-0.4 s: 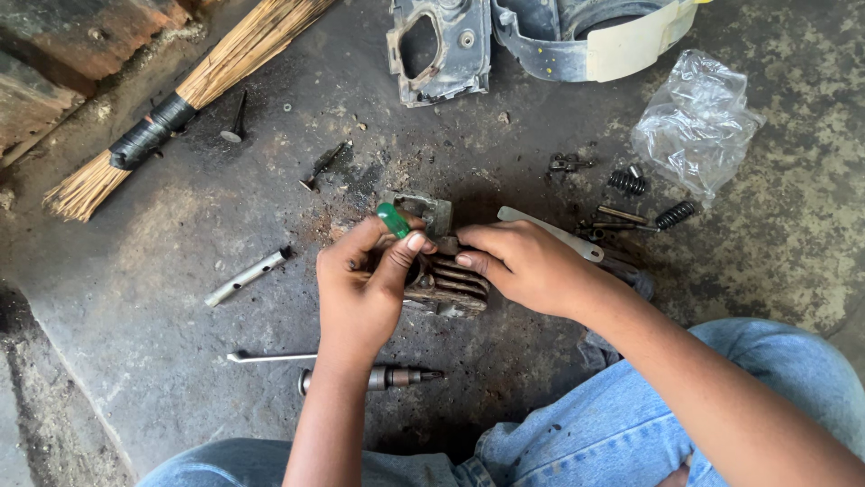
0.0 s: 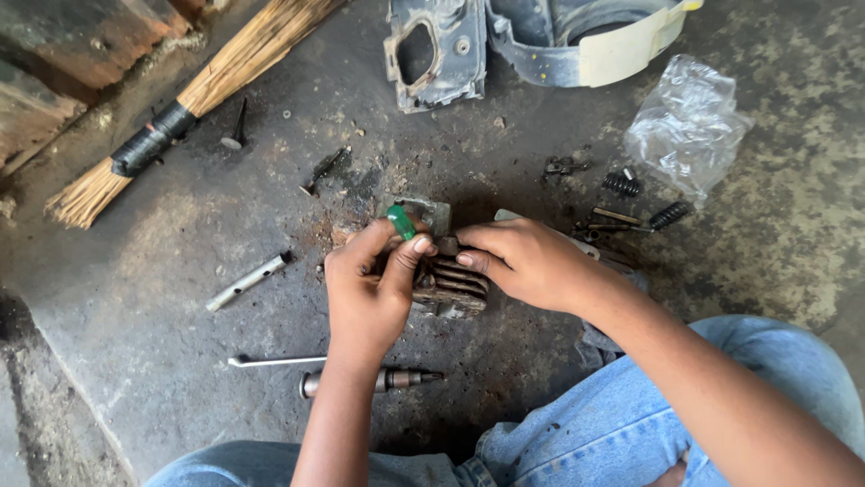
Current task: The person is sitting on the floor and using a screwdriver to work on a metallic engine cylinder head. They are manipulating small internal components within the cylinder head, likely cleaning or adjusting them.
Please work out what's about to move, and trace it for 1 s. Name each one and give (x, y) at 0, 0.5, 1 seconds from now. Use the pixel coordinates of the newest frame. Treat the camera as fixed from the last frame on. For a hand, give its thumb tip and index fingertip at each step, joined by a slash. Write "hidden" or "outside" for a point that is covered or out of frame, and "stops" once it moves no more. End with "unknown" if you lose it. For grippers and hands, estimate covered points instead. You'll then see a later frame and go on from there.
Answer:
right hand: (463, 259)/(454, 241) (380, 169)/(287, 86) unknown

